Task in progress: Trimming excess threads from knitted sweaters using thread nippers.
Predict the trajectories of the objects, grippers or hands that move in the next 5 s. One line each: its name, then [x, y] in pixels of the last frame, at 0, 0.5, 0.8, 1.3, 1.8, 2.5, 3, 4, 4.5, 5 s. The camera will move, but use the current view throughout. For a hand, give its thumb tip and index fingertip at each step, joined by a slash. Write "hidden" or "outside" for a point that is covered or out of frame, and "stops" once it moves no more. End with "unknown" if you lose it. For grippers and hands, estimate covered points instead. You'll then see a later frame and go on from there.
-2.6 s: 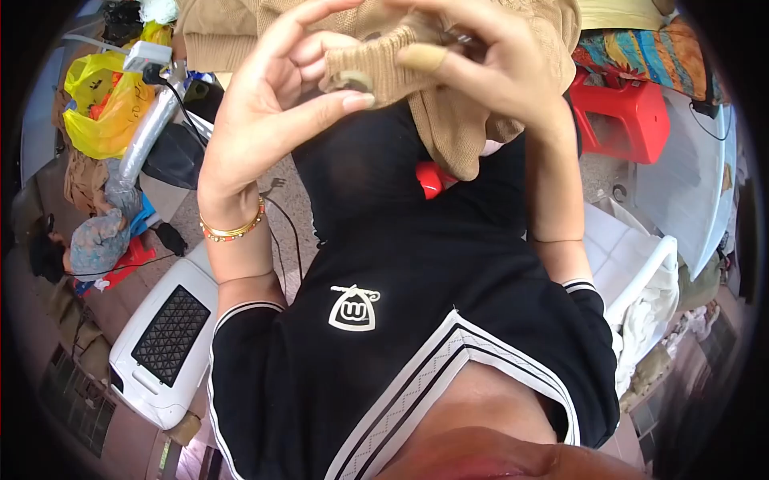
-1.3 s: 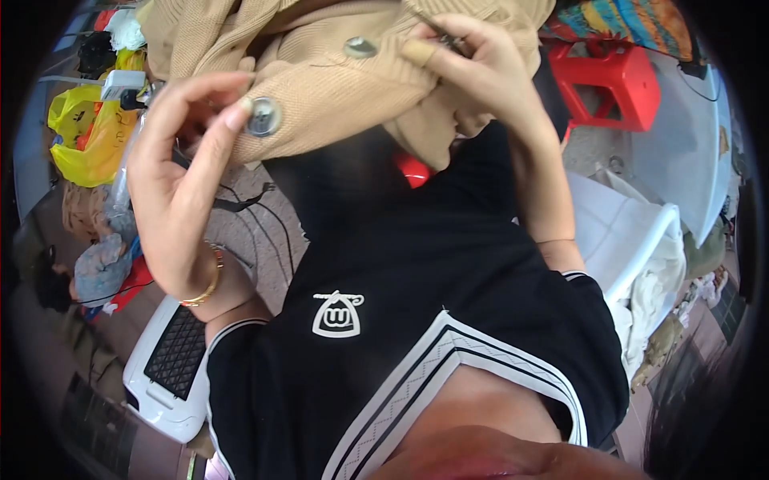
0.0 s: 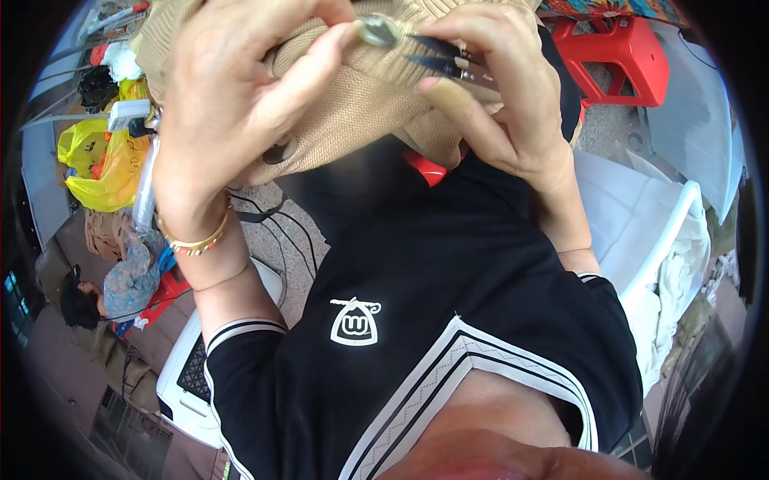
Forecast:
tan knitted cardigan with buttons: [354, 90] [353, 90] [358, 91] [356, 101] [356, 105] [354, 110] [325, 113] [326, 86] [301, 85] [286, 94]
metal thread nippers: [454, 62] [423, 51] [414, 47] [405, 40] [409, 43] [394, 55] [413, 98] [368, 39] [345, 64] [326, 65]
left hand: [345, 27]/[344, 17] [320, 26]/[332, 12] [336, 22]/[342, 9] [341, 13]/[337, 13] [318, 21]/[320, 26] [354, 26]/[351, 29] [245, 159]/[224, 146] [270, 88]/[292, 56] [269, 70]/[276, 56] [292, 102]/[279, 71]
right hand: [417, 79]/[432, 8] [414, 66]/[415, 10] [419, 63]/[409, 13] [426, 52]/[406, 16] [418, 57]/[396, 15] [422, 54]/[399, 37] [405, 123]/[382, 82] [363, 57]/[343, 11] [346, 86]/[327, 41] [332, 79]/[313, 41]

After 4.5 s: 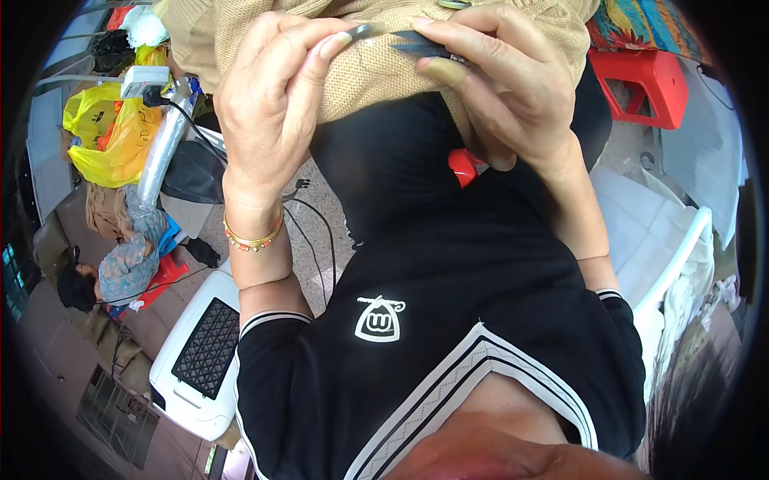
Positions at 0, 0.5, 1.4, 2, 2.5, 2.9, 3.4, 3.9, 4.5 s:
tan knitted cardigan with buttons: [373, 62] [356, 69] [369, 53] [383, 57] [359, 49] [371, 42] [475, 34] [458, 83] [408, 93]
metal thread nippers: [433, 48] [410, 44] [413, 11] [397, 19] [483, 18] [547, 40] [724, 147] [642, 85] [478, 41]
left hand: [332, 41]/[342, 26] [355, 80]/[353, 41] [321, 2]/outside outside [232, 48]/[254, 16] [235, 80]/[238, 57] outside [199, 166]/[184, 105] [345, 87]/[335, 59]
right hand: [426, 73]/[419, 19] [411, 61]/[401, 15] [429, 40]/outside [418, 15]/outside [454, 38]/outside [520, 49]/[522, 36] [699, 109]/[692, 87] [641, 46]/[628, 31] [469, 60]/[456, 19]

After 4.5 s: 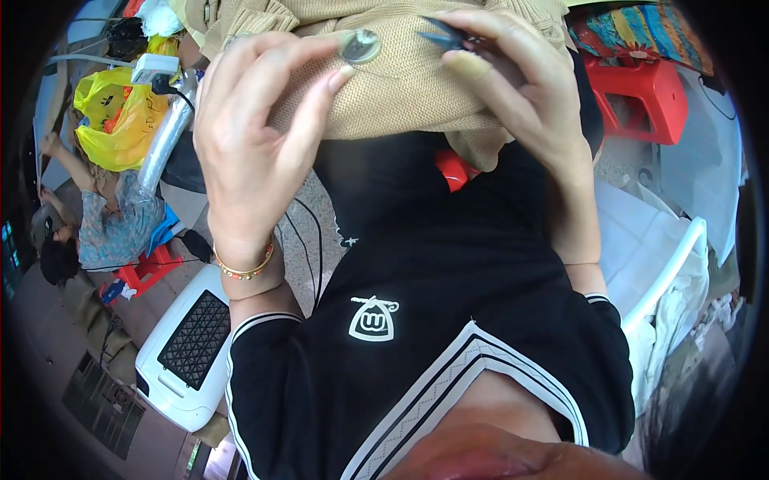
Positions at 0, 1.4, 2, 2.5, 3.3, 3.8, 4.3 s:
tan knitted cardigan with buttons: [390, 84] [400, 84] [374, 81] [356, 87] [341, 82] [367, 80] [401, 81]
metal thread nippers: [459, 38] [466, 38] [421, 30] [386, 29] [454, 34] [561, 75] [536, 26]
left hand: [333, 77]/[325, 51] [346, 64]/[369, 49] [339, 16]/[343, 8] [268, 33]/[295, 21] [219, 58]/[237, 33] [273, 119]/[266, 98] [356, 114]/[346, 59]
right hand: [450, 56]/[439, 18] [453, 60]/[451, 13] [425, 51]/outside [403, 34]/[377, 0] [428, 57]/[416, 7] [526, 80]/[515, 41] [523, 28]/outside

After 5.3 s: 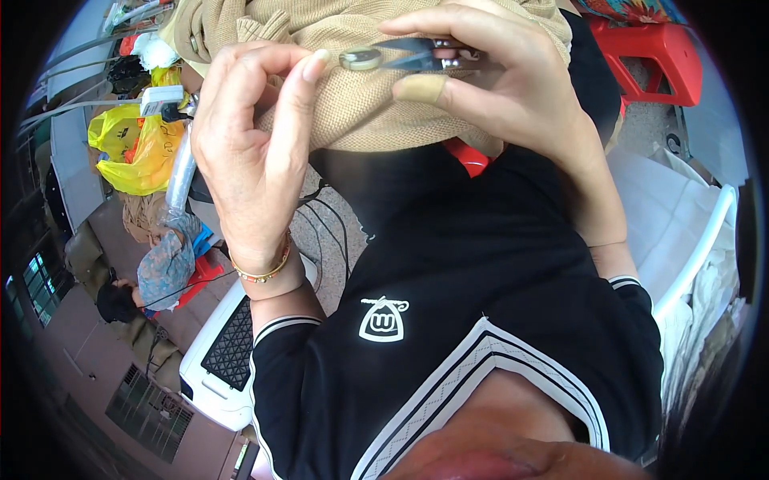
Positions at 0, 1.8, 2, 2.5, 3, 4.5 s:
tan knitted cardigan with buttons: [367, 90] [387, 83] [380, 88] [383, 91] [360, 69] [398, 93]
metal thread nippers: [427, 54] [404, 36] [392, 38] [396, 43] [444, 53] [552, 96]
left hand: [324, 61]/[305, 61] [342, 31]/[337, 27] [334, 39]/[335, 31] [332, 37]/[335, 30] [251, 20]/outside [329, 158]/[306, 135]
right hand: [419, 85]/[401, 29] [429, 20]/outside [434, 38]/[395, 8] [435, 43]/[395, 17] [442, 60]/[406, 16] [547, 94]/[523, 57]

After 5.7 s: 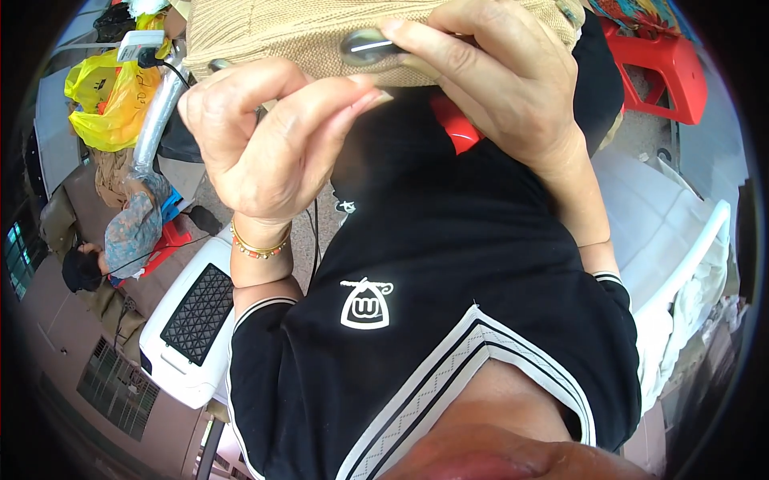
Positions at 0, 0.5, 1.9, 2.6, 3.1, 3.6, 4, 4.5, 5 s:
tan knitted cardigan with buttons: [348, 36] [353, 35] [411, 9] [388, 8] [393, 4] [386, 6] [389, 10] [346, 14] [399, 3]
metal thread nippers: [387, 47] [418, 47] outside outside outside outside outside [435, 11] [503, 34]
left hand: [349, 93]/[346, 75] [315, 54]/[316, 27] outside outside outside outside outside [211, 54]/[213, 29] [324, 28]/[286, 4]
right hand: [421, 54]/[408, 19] [404, 48]/outside outside outside outside outside outside [422, 26]/outside [512, 38]/[498, 6]

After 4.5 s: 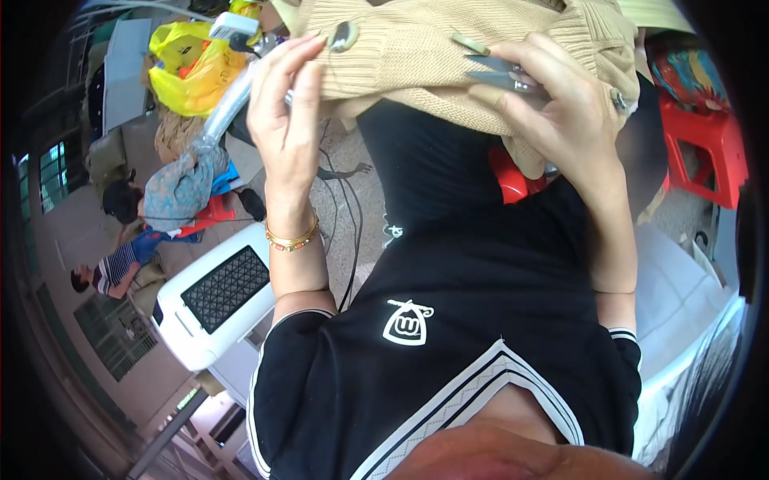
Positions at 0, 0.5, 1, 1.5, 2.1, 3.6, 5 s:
tan knitted cardigan with buttons: [433, 62] [478, 63] [459, 78] [439, 72] [433, 65] [465, 72] [467, 97]
metal thread nippers: [507, 76] [562, 105] [503, 65] [465, 38] [434, 15] [568, 87] [557, 185]
left hand: [310, 66]/[315, 43] [412, 71]/[383, 40] [391, 46]/[390, 38] [383, 19]/[381, 9] [364, 12]/outside [375, 73]/[379, 38] [263, 64]/[254, 60]
right hand: [493, 87]/[495, 48] [569, 109]/[561, 79] [510, 88]/[505, 34] [475, 63]/[459, 9] [465, 11]/outside [545, 103]/[549, 45] [551, 178]/[554, 148]

